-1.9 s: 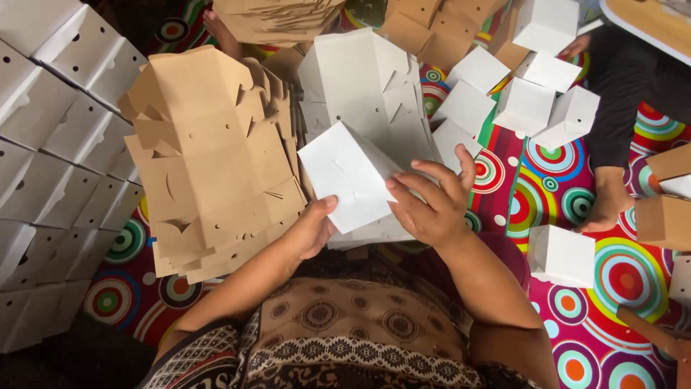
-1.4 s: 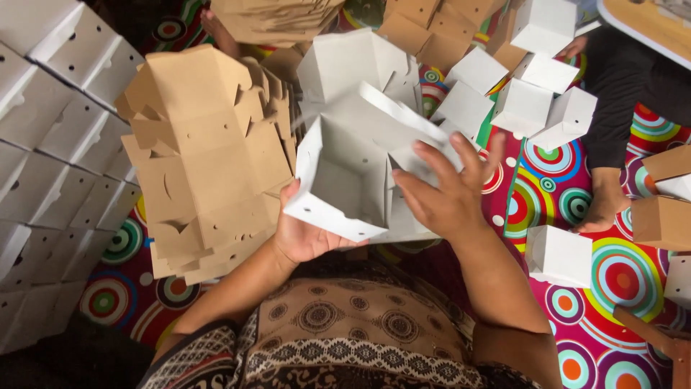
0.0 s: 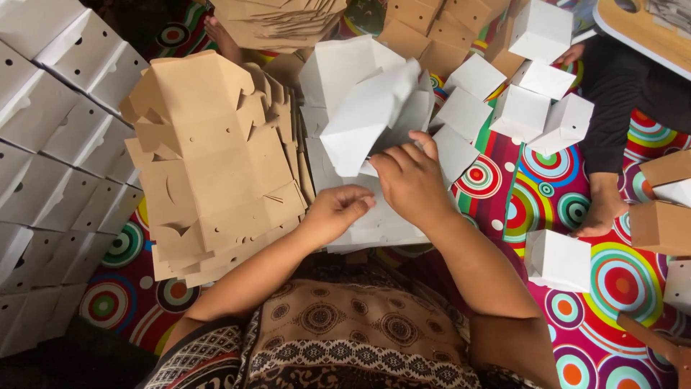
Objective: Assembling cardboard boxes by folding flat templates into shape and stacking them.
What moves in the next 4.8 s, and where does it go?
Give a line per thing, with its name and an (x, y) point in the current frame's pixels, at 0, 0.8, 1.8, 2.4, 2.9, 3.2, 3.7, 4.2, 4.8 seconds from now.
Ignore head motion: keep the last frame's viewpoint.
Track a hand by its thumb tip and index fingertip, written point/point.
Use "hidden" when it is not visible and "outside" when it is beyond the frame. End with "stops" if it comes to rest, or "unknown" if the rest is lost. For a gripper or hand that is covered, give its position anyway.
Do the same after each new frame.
white cardboard box: (373, 117) (365, 134) (372, 126) (365, 125) stops
white cardboard box: (558, 260) (558, 260) (558, 260) (567, 244) (513, 161) (504, 161) (494, 165) (490, 129) (356, 184)
left hand: (367, 204)/(372, 197) (348, 170)/(349, 169) (330, 77)/(330, 71) (385, 211)/(388, 170) (417, 198)/(419, 154) (411, 220)/(414, 179) (400, 220)/(410, 183) (402, 204)/(385, 148) (346, 209)/(329, 133)
right hand: (372, 158)/(374, 160) (391, 194)/(400, 165) (340, 249)/(329, 220) (530, 250)/(588, 248) (551, 216)/(563, 210) (503, 180)/(534, 152) (494, 188)/(516, 162) (469, 170)/(542, 152) (384, 218)/(389, 184)

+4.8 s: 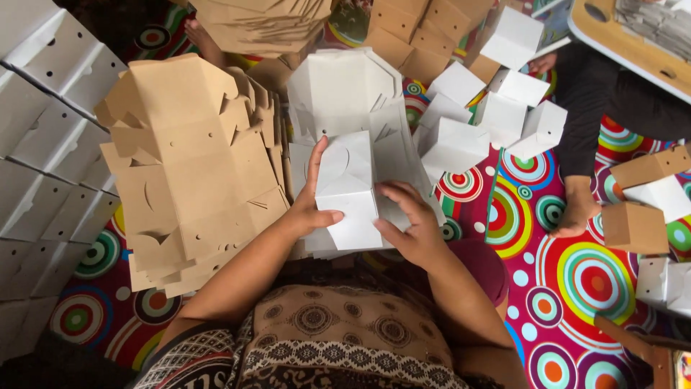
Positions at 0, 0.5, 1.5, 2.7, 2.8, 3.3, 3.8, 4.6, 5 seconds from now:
white cardboard box: (348, 189) (360, 187) (363, 161) (355, 152) (358, 153) (342, 135) (356, 123) (350, 138) (358, 138)
left hand: (338, 214)/(319, 139) (350, 221)/(337, 166) (294, 159)/(319, 157) (278, 171)/(308, 155) (291, 177)/(318, 160) (314, 200)/(268, 155) (358, 220)/(360, 189) (330, 163)/(331, 168) (348, 157)/(348, 165)
right hand: (375, 222)/(380, 188) (403, 192)/(405, 177) (447, 177)/(446, 184) (388, 212)/(391, 190) (376, 207)/(381, 185) (403, 191)/(410, 192) (354, 168)/(350, 170) (382, 191)/(383, 191) (385, 196)/(391, 185)

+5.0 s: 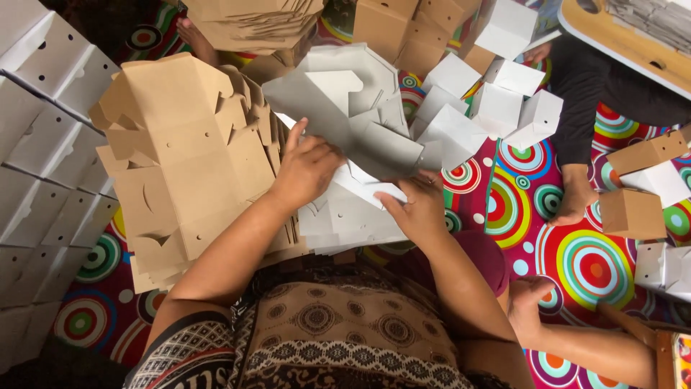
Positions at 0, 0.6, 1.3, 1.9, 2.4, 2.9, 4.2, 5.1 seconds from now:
white cardboard box: (351, 135) (380, 122) (345, 94) stops
white cardboard box: (450, 137) (451, 136) (452, 135) (377, 146) (342, 167) (349, 178) (368, 160) (357, 148)
left hand: (342, 155)/(342, 163) (305, 83)/(302, 87) (356, 232)/(366, 193) (330, 157)/(366, 154) (321, 182)/(341, 173) (341, 186)/(337, 169) (299, 185)/(342, 188) (353, 194)/(351, 197)
right hand: (380, 193)/(386, 181) (366, 211)/(365, 203) (453, 156)/(481, 116) (421, 167)/(381, 185) (393, 191)/(385, 180) (389, 193)/(382, 191) (433, 152)/(434, 154) (363, 167)/(363, 163)

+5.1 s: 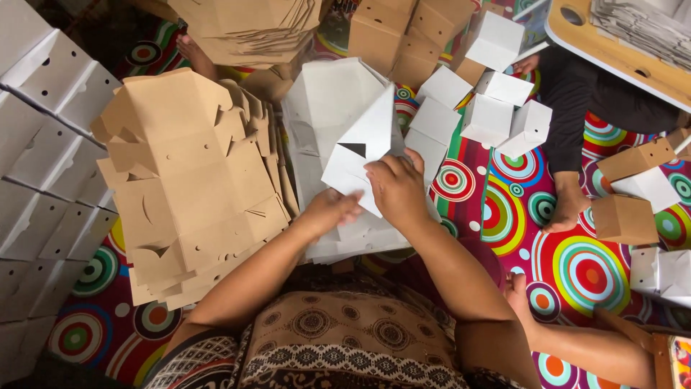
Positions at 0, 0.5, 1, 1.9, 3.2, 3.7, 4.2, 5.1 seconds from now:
white cardboard box: (362, 151) (353, 158) (358, 162) (360, 161) (349, 107) stops
white cardboard box: hidden (495, 186) (495, 186) (495, 186) (509, 176) (515, 135) (367, 178) (351, 175)
left hand: (357, 196)/(354, 201) (351, 195)/(360, 185) (343, 187)/(350, 188) (333, 184)/(342, 184) (364, 239)/(370, 199) (379, 203)/(374, 157) (341, 175)/(330, 129) (319, 180)/(351, 176)
right hand: (367, 170)/(367, 166) (357, 194)/(355, 168) (368, 199)/(372, 201) (372, 198)/(380, 190) (494, 175)/(534, 182) (550, 167)/(513, 144) (428, 195)/(440, 170) (399, 196)/(397, 195)

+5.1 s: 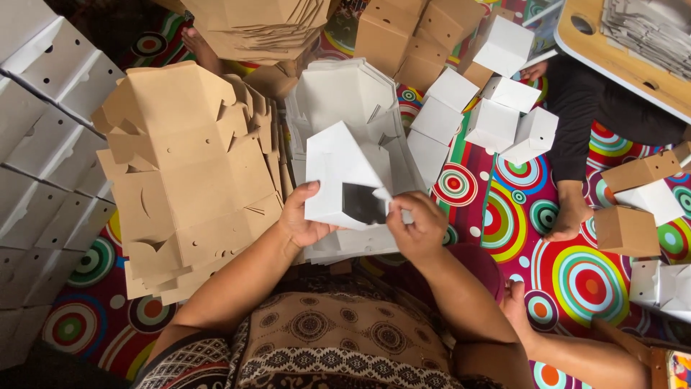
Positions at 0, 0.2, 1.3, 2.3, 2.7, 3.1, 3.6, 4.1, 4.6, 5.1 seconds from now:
white cardboard box: (345, 178) (390, 156) (361, 192) (353, 156) (353, 153) (359, 143) (345, 143) (402, 124) (378, 143) (333, 121)
left hand: (313, 183)/(346, 179) (314, 196)/(344, 165) (298, 181)/(352, 188) (289, 184)/(349, 190) (316, 172)/(350, 156) (345, 198)/(354, 186) (328, 174)/(333, 179) (304, 112)/(300, 115) (294, 114)/(298, 109) (366, 228)/(366, 178)
right hand: (393, 200)/(391, 199) (453, 149)/(452, 156) (432, 170)/(434, 172) (393, 198)/(389, 201) (360, 217)/(374, 180) (359, 186)/(360, 188) (388, 184)/(386, 182) (395, 206)/(388, 202) (321, 246)/(315, 231) (442, 141)/(449, 155)

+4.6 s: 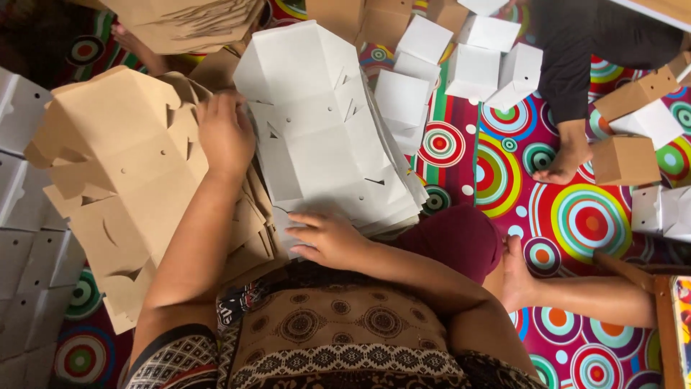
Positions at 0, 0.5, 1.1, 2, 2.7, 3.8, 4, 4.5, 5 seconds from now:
white cardboard box: (318, 135) (246, 127) stops
white cardboard box: (401, 102) (399, 101) (435, 65) (320, 192) (304, 199) (324, 179) (300, 175) (307, 186) (271, 136)
left hand: (240, 110)/(242, 104) (340, 218)/(333, 164) (339, 204)/(326, 161) (273, 191)/(277, 130) (282, 171)/(283, 148) (275, 199)/(309, 181) (238, 176)/(310, 169) (242, 184)/(312, 179) (226, 190)/(285, 166)
right hand: (296, 245)/(287, 231) (415, 105)/(426, 118) (464, 87)/(464, 84) (338, 181)/(319, 181) (338, 210)/(324, 206) (439, 101)/(441, 100) (375, 161)/(371, 167) (374, 133)/(380, 119) (376, 155)/(373, 161)

